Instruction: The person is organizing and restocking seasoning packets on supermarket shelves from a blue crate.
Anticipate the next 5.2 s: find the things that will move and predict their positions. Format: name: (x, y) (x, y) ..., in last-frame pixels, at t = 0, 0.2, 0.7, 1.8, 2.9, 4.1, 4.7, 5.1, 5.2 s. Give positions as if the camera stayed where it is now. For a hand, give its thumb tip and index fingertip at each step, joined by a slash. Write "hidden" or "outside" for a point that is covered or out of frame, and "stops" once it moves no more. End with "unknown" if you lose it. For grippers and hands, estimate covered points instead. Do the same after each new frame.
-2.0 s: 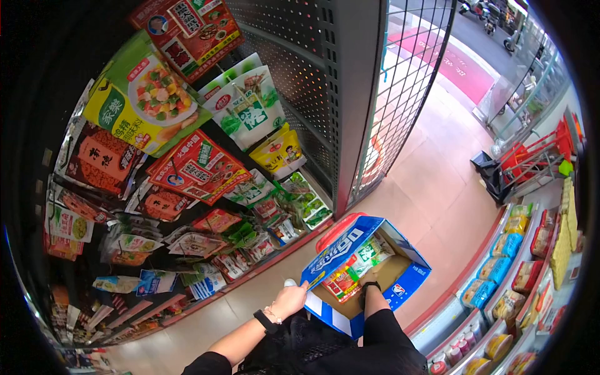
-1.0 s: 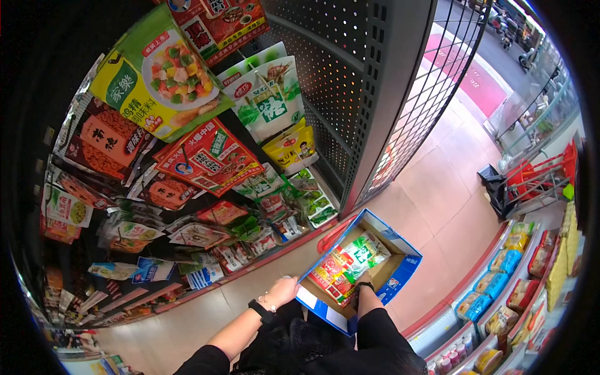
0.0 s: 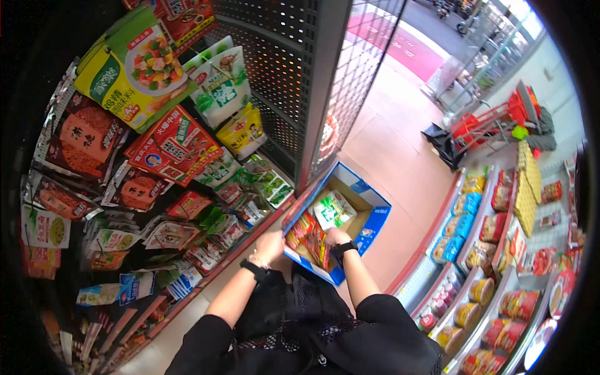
red hot pot seasoning packet: (309, 238) (340, 259) outside (116, 366) (105, 350) (94, 95) (140, 32) stops
red hot pot seasoning packet: hidden hidden hidden (204, 238) (169, 254) (146, 250) stops
blue cardboard box: (336, 221) (333, 219) (289, 238) stops
left hand: (283, 237)/(279, 236) (279, 227)/(275, 225) (270, 248)/(279, 228) (203, 283)/(194, 265) (171, 279)/(172, 262) (149, 264)/(141, 248) (149, 256)/(141, 244) stops
right hand: (329, 240)/(331, 236) (345, 242)/(343, 234) (345, 287)/(336, 262) (252, 284)/(256, 265) (223, 315)/(225, 294) (226, 115)/(232, 85) (233, 55)/(237, 39) (218, 48)/(225, 33) (211, 45)/(219, 31)

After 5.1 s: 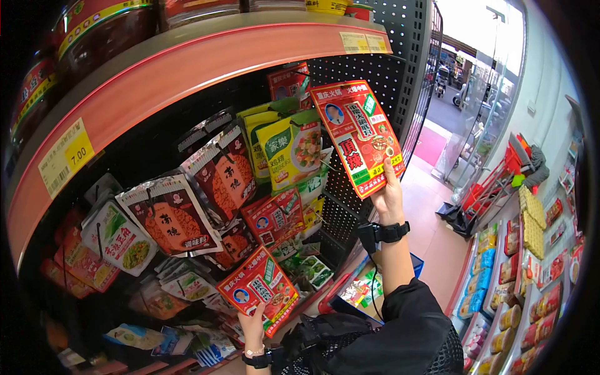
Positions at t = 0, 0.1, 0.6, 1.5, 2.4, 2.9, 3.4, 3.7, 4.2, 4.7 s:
red hot pot seasoning packet: (358, 137) (355, 135) (324, 115) (307, 87) (307, 87) (307, 87) (307, 87) (307, 87) (307, 87) hidden
red hot pot seasoning packet: (259, 291) (257, 292) (244, 300) (253, 298) (349, 243) (380, 171) (366, 140) (361, 137) (350, 136) (319, 119)
left hand: (263, 301)/(252, 293) (261, 302)/(250, 294) (248, 310)/(238, 303) (259, 307)/(251, 301) (351, 268)/(350, 256) (312, 276)/(315, 272) (287, 283)/(290, 281) (287, 284)/(290, 282) (282, 283)/(285, 280) (252, 301)/(253, 298)
right hand: (387, 157)/(379, 149) (384, 155)/(377, 146) (350, 132)/(344, 127) (334, 199)/(330, 196) (380, 273)/(376, 255) (412, 202)/(406, 190) (400, 166)/(391, 154) (394, 161)/(386, 149) (381, 153)/(374, 142) (335, 142)/(330, 136)

